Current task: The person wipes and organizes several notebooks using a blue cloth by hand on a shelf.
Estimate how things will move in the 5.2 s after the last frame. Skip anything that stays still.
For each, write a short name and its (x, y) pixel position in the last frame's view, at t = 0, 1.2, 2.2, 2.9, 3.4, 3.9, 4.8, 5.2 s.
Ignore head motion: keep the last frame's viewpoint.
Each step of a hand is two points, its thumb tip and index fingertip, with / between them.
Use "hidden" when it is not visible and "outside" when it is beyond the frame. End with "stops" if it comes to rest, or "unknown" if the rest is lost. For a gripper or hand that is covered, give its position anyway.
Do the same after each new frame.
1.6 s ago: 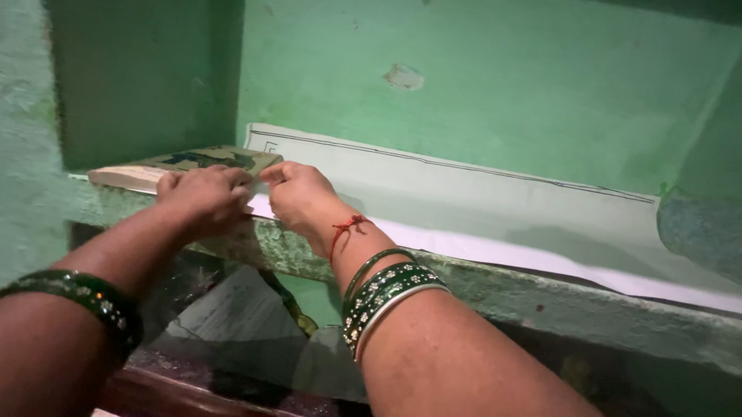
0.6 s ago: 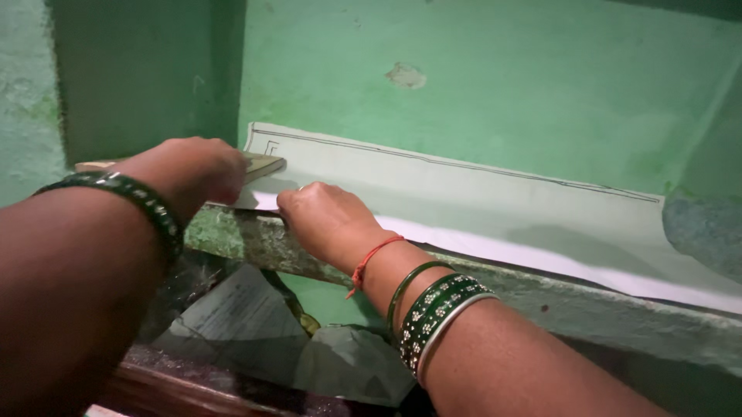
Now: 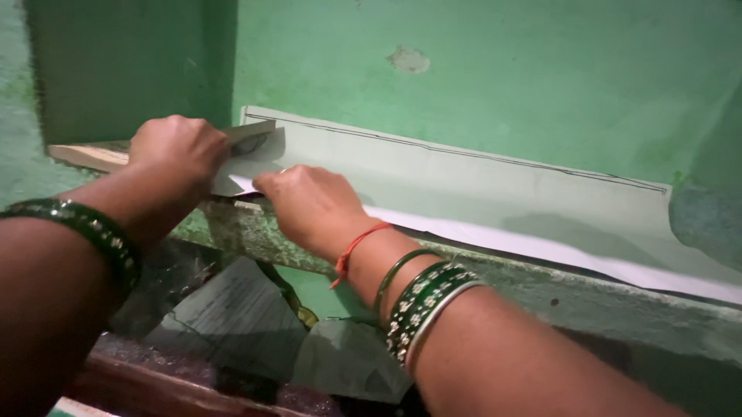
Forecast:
orange notebook: hidden hidden hidden outside outside outside (63, 384) (426, 164)
long white paper sheet: (464, 203) (437, 199) (436, 196) (437, 188) stops
left hand: (201, 172)/(199, 171) (264, 184)/(241, 196) (246, 184)/(236, 190) outside/(130, 343) outside/(100, 392) outside/(111, 375) (133, 266)/(125, 197) (390, 139)/(360, 116)
right hand: (284, 196)/(265, 194) (265, 211)/(296, 205) (259, 207)/(300, 198) outside outside outside (206, 266)/(201, 266) (555, 112)/(527, 114)

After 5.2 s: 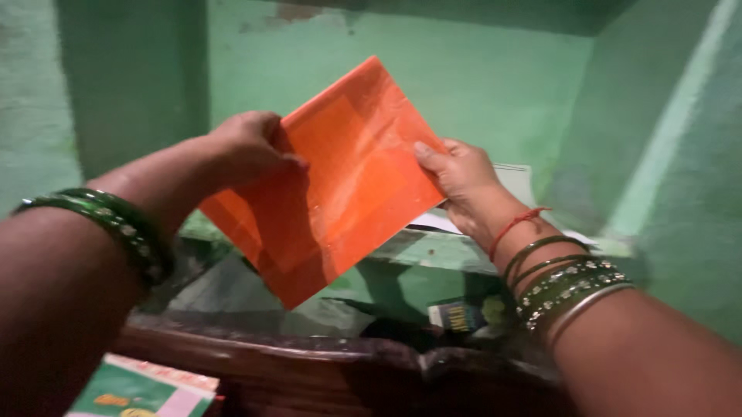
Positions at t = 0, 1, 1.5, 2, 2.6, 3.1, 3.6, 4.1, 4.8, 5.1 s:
orange notebook: (330, 183) (413, 225) (413, 225) (413, 225) (413, 225) (413, 225) (391, 220) (381, 224) (373, 223) (371, 220)
blue cloth: hidden outside outside outside (591, 282) (546, 166) (428, 196) (416, 199) (401, 209) (391, 202)
left hand: (302, 166)/(283, 147) (499, 285)/(502, 265) (496, 387)/(495, 370) (512, 384)/(495, 361) (557, 271)/(518, 221) (557, 153)/(513, 106) (385, 218)/(379, 219) (373, 223)/(373, 221) (364, 219)/(366, 215) (362, 221)/(366, 216)
right hand: (415, 142)/(404, 141) (520, 249)/(531, 259) outside outside (582, 190)/(582, 192) (543, 135)/(531, 132) (419, 204)/(428, 166) (415, 202)/(424, 181) (405, 209)/(403, 195) (395, 205)/(389, 194)

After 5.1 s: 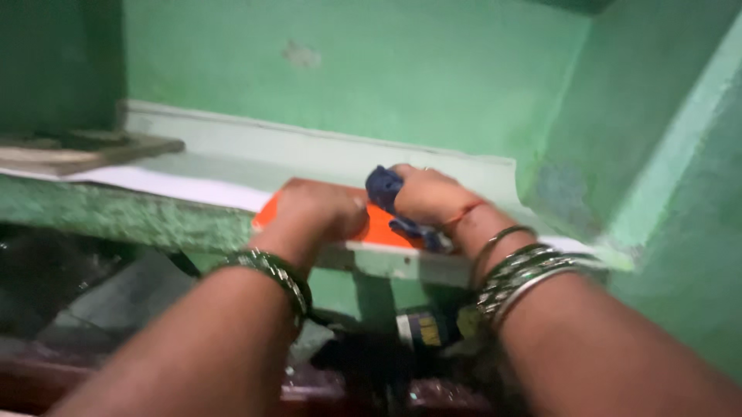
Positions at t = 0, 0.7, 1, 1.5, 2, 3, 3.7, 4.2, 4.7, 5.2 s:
orange notebook: (359, 217) (346, 213) (349, 215) (346, 214) (352, 223) (378, 212) (505, 91) (394, 244) (385, 249) (384, 262)
blue cloth: (392, 195) (388, 192) (356, 179) (374, 195) (337, 170) (410, 194) (732, 11) (439, 172) (418, 188) (416, 200)
left hand: (344, 217)/(347, 210) (333, 208)/(332, 203) (331, 202)/(326, 204) (330, 202)/(326, 207) (334, 200)/(326, 201) (375, 212)/(331, 190) (434, 93)/(415, 85) (349, 189)/(348, 183) (380, 202)/(365, 210) (386, 206)/(370, 209)
right hand: (389, 199)/(379, 183) (391, 208)/(390, 187) (352, 186)/(343, 174) (383, 215)/(372, 180) (326, 186)/(325, 165) (408, 194)/(396, 177) (707, 43)/outside (448, 183)/(433, 159) (427, 194)/(409, 172) (425, 221)/(410, 189)

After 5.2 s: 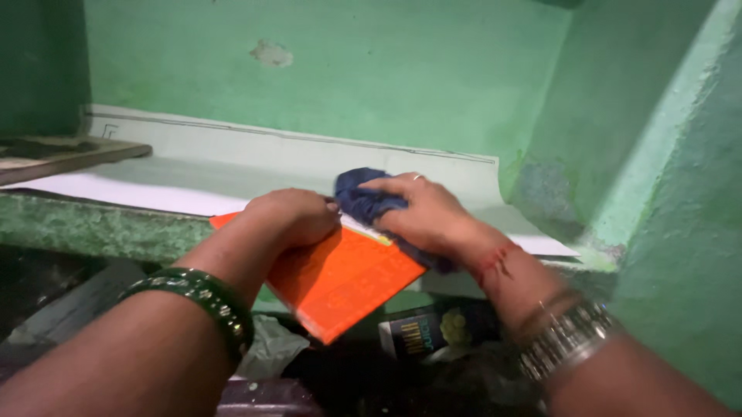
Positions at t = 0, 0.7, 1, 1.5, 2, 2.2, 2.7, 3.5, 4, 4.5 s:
orange notebook: (330, 266) (322, 225) (347, 208) (355, 208) (355, 212) (358, 207) (356, 212) (390, 113) (336, 237) (326, 238)
blue cloth: (369, 199) (386, 184) (391, 185) (357, 183) (352, 189) (403, 189) (380, 179) (540, 22) (304, 182) (317, 180)
left hand: (339, 206)/(326, 209) (396, 294)/(384, 234) (346, 237)/(352, 222) (340, 235)/(338, 224) (340, 238)/(334, 217) (332, 236)/(327, 230) (338, 243)/(344, 219) (355, 80)/(343, 77) (274, 210)/(271, 203) (257, 228)/(256, 215)
right hand: (377, 221)/(363, 187) (392, 195)/(386, 171) (400, 194)/(396, 168) (369, 195)/(358, 171) (368, 201)/(359, 175) (405, 197)/(398, 171) (384, 187)/(376, 163) (550, 30)/outside (323, 208)/(305, 168) (332, 199)/(320, 169)

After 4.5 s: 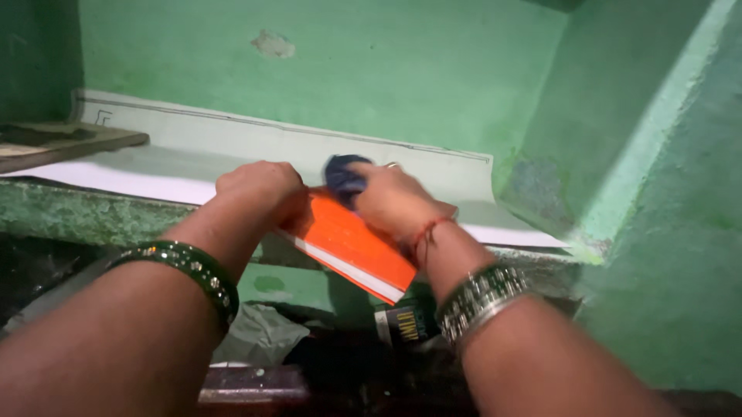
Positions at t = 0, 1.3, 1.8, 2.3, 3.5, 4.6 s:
orange notebook: (354, 237) (358, 240) (361, 245) (355, 240) (353, 244) (307, 79)
blue cloth: (348, 180) (349, 175) (324, 188) (376, 180) (377, 184) (423, 161)
left hand: (287, 226)/(283, 214) (287, 232)/(286, 222) (288, 207)/(285, 201) (283, 231)/(280, 215) (276, 228)/(276, 217) (235, 10)/(219, 38)
right hand: (364, 199)/(350, 168) (353, 189)/(347, 162) (333, 207)/(317, 171) (384, 195)/(380, 167) (383, 203)/(378, 173) (383, 173)/(408, 124)

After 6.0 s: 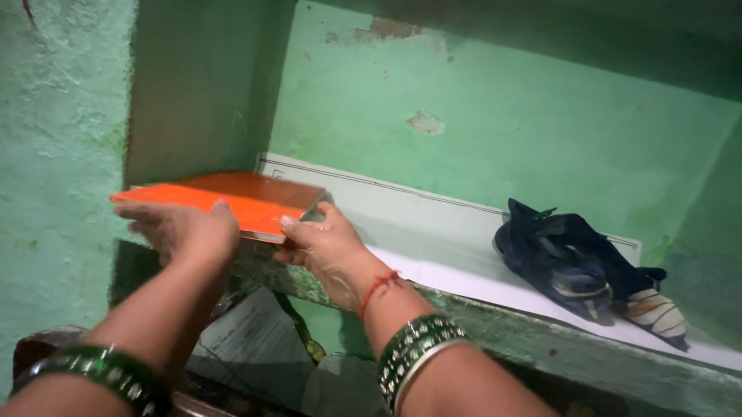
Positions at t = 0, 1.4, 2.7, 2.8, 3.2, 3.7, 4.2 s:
worn olive-covered book: hidden (145, 192) (235, 180) (219, 162) (184, 128) (193, 187) (194, 192)
orange notebook: (232, 200) (213, 178) (303, 153) (314, 143) (234, 192) (256, 218) (246, 221)
left hand: (216, 204)/(116, 204) (255, 211)/(176, 186) (208, 171)/(212, 169) (189, 146)/(188, 141) (222, 127)/(200, 112) (246, 191)/(207, 183) (174, 192)/(69, 184)
right hand: (286, 214)/(318, 203) (259, 215)/(272, 195) (341, 183)/(354, 182) (341, 182)/(353, 182) (290, 211)/(306, 205) (276, 237)/(285, 222) (257, 241)/(292, 205)

